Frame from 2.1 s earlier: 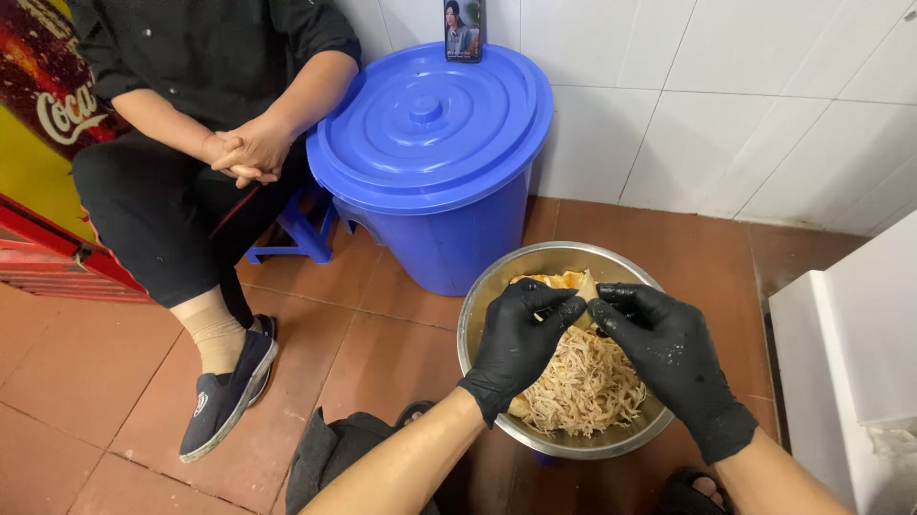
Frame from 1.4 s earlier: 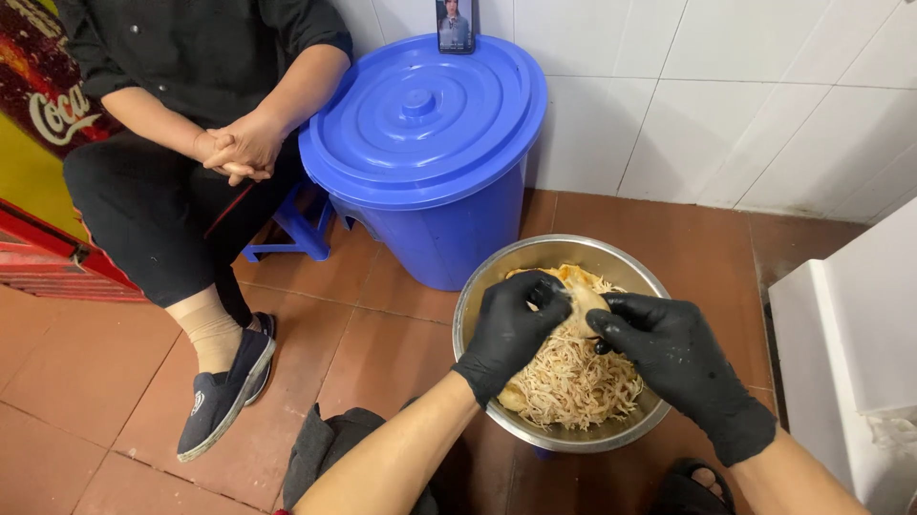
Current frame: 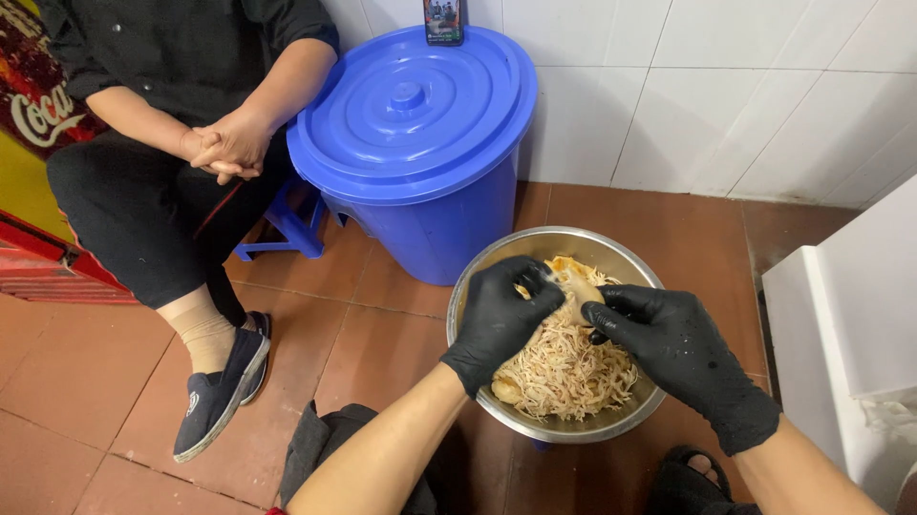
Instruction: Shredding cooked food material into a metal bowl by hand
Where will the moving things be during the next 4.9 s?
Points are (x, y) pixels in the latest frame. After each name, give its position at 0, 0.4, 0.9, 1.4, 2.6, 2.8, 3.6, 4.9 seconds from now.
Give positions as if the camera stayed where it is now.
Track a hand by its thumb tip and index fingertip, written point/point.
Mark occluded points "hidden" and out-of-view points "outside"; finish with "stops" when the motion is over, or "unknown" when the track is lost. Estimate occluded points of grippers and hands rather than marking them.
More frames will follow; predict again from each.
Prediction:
piece of cooked chicken: (580, 290) (581, 286) (588, 284) (594, 285) (620, 286) (594, 291) (582, 297) (583, 295)
left hand: (562, 290)/(550, 283) (582, 306)/(568, 303) (585, 313)/(570, 313) (540, 276)/(531, 271) (590, 329)/(591, 305) (588, 310)/(587, 297) (585, 294)/(583, 287) (578, 304)/(581, 284)
right hand: (584, 311)/(580, 312) (583, 301)/(582, 302) (592, 292)/(588, 291) (595, 300)/(588, 301) (609, 292)/(617, 277) (576, 293)/(584, 294) (594, 297)/(601, 299) (589, 303)/(593, 298)

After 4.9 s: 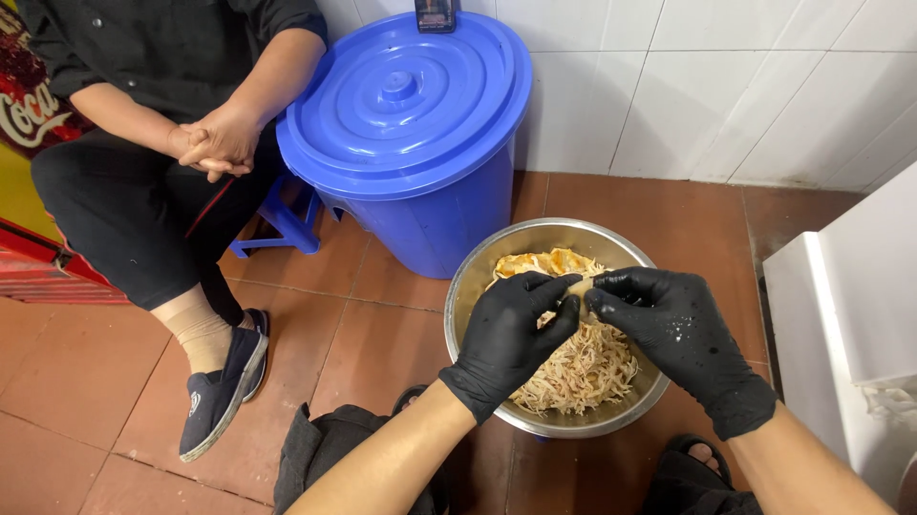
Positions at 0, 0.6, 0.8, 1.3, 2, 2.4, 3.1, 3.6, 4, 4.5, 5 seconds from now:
piece of cooked chicken: (580, 289) (565, 289) (573, 289) (589, 282) (577, 288) (577, 279) (601, 263) (580, 283) (580, 287) (583, 285) (579, 280)
left hand: (575, 299)/(577, 277) (539, 264)/(547, 277) (507, 252)/(519, 257) (586, 292)/(583, 297) (563, 279)/(554, 274) (576, 292)/(571, 289) (534, 276)/(542, 284) (575, 290)/(563, 286) (570, 288)/(561, 289) (585, 295)/(565, 293) (581, 292)/(570, 292)
right hand: (586, 297)/(590, 291) (588, 282)/(592, 274) (596, 279)/(599, 269) (593, 282)/(590, 269) (591, 286)/(597, 284) (594, 292)/(588, 287) (647, 254)/(642, 259) (577, 296)/(587, 291) (585, 283)/(586, 284) (583, 291)/(586, 296) (583, 297)/(587, 284)

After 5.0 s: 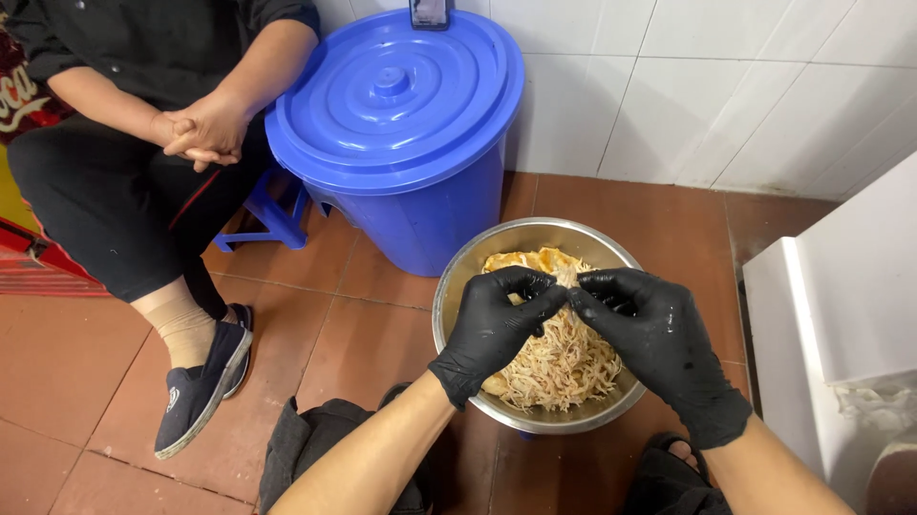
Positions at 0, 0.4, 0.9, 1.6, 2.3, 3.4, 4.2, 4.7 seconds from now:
piece of cooked chicken: (567, 279) (574, 284) (568, 295) (568, 295) (604, 279) (558, 276) (572, 294) (619, 283)
left hand: (569, 291)/(558, 291) (547, 284)/(535, 287) (565, 305)/(553, 297) (554, 297)/(540, 304) (557, 283)/(552, 297) (565, 283)/(553, 238) (564, 301)/(560, 299) (548, 274)/(561, 263)
right hand: (571, 295)/(575, 284) (600, 281)/(607, 276) (568, 305)/(580, 295) (582, 306)/(580, 295) (617, 280)/(615, 271) (570, 282)/(572, 277) (575, 306)/(576, 300) (645, 268)/(650, 287)

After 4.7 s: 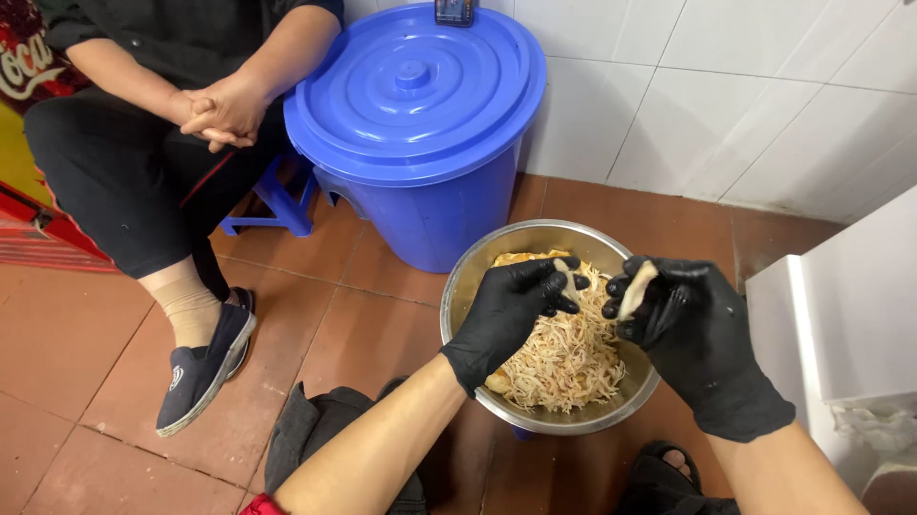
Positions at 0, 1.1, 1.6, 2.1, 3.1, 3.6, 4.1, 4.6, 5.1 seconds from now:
piece of cooked chicken: (636, 289) (591, 288) (601, 288) (637, 267) (585, 291) (593, 300) (585, 298) (586, 290) (610, 287)
left hand: (565, 276)/(577, 266) (592, 299)/(583, 296) (602, 297)/(592, 295) (574, 287)/(573, 287) (582, 304)/(571, 304) (583, 313)/(575, 309) (590, 312)/(577, 302) (569, 307)/(565, 299) (551, 273)/(546, 268)
right hand: (664, 276)/(667, 294) (592, 302)/(598, 299) (598, 304)/(605, 295) (634, 274)/(638, 274) (589, 306)/(593, 295) (596, 305)/(609, 296) (590, 300)/(595, 304) (607, 305)/(605, 293) (615, 296)/(617, 292)

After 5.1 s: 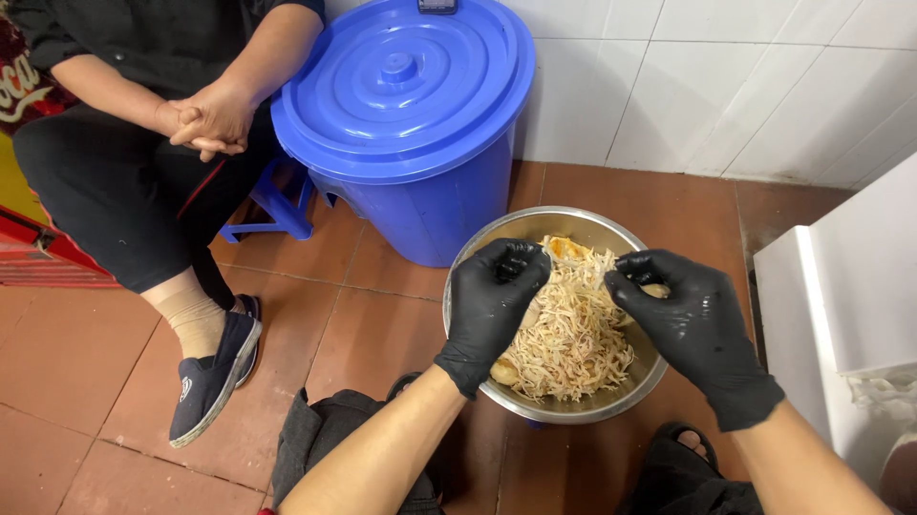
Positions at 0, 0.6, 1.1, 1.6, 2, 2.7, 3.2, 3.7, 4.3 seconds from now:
piece of cooked chicken: (608, 272) (587, 281) (618, 282) (600, 293) (566, 277) (585, 287) (613, 275) (574, 281) (577, 279)
left hand: (546, 262)/(542, 256) (564, 286)/(565, 283) (563, 290)/(575, 278) (602, 309)/(588, 299) (579, 286)/(559, 295) (585, 301)/(571, 302) (519, 258)/(530, 273) (584, 297)/(563, 301) (582, 291)/(561, 301)
right hand: (613, 281)/(615, 277) (602, 294)/(604, 284) (615, 278)/(618, 293) (600, 258)/(585, 265) (602, 274)/(569, 252) (584, 301)/(597, 297) (617, 284)/(612, 280) (586, 297)/(589, 295) (592, 296)/(592, 296)

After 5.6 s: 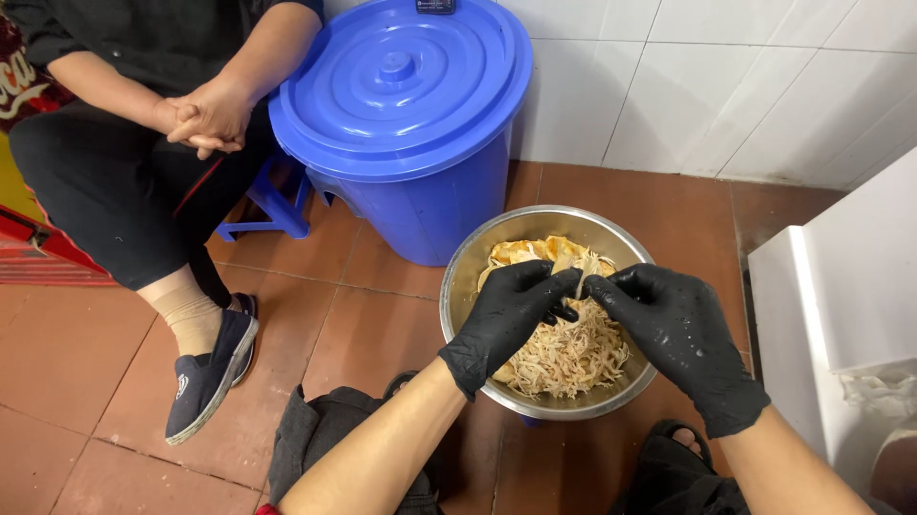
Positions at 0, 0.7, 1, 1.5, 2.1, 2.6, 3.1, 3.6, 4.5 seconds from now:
left hand: (580, 273)/(574, 289) (585, 294)/(581, 279) (578, 294)/(568, 288) (577, 287)/(562, 277) (554, 262)/(547, 274) (573, 289)/(550, 310) (560, 273)/(539, 298) (568, 286)/(566, 291) (578, 285)/(557, 310)
right hand: (591, 279)/(604, 296) (593, 287)/(602, 292) (577, 292)/(581, 299) (585, 286)/(586, 286) (598, 268)/(603, 266) (588, 299)/(592, 287) (609, 294)/(610, 277) (610, 274)/(599, 279) (589, 291)/(586, 299)

